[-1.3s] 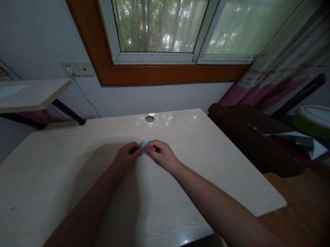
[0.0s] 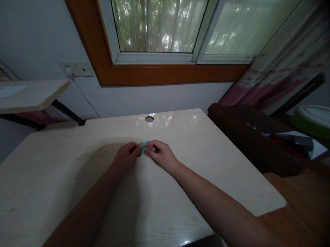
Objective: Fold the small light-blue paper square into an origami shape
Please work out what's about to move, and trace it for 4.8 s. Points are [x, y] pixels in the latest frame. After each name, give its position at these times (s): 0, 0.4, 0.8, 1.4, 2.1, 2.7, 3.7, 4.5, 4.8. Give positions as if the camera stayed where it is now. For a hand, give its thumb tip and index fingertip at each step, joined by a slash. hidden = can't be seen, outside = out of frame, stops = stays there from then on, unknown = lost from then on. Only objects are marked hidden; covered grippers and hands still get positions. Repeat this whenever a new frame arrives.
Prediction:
left hand: [141, 148]/[141, 153] [140, 147]/[141, 152] [140, 146]/[141, 152] [141, 146]/[142, 149] [143, 150]/[142, 144] stops

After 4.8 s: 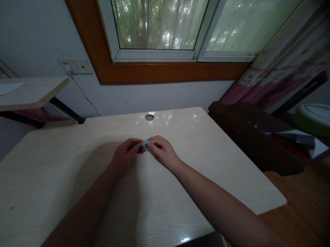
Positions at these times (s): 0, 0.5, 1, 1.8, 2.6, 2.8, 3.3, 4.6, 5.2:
left hand: [140, 145]/[142, 143] [142, 146]/[141, 146] [143, 149]/[143, 145] [143, 149]/[144, 146] [143, 149]/[144, 147] [143, 148]/[144, 147] [143, 148]/[145, 147] [144, 149]/[145, 147] [144, 151]/[144, 149]

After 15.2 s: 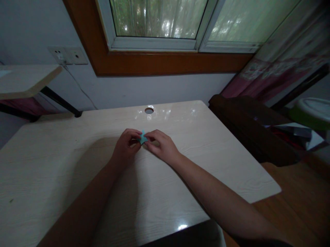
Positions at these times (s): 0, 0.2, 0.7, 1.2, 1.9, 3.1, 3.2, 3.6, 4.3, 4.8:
small light-blue folded paper: [143, 139] [144, 139] [145, 139] [145, 139] [145, 138] [145, 139] [145, 139] [146, 139] [147, 143] [147, 144]

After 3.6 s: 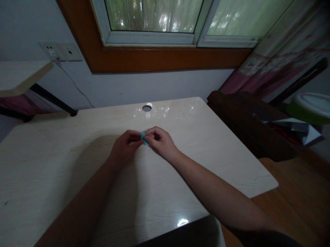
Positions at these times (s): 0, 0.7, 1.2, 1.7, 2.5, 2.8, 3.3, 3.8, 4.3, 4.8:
right hand: [145, 138]/[147, 137] [145, 140]/[146, 137] [146, 140]/[146, 137] [146, 141]/[145, 133] [145, 143]/[142, 136] [147, 138]/[143, 138] [144, 143]/[142, 143] [147, 140]/[146, 141] stops

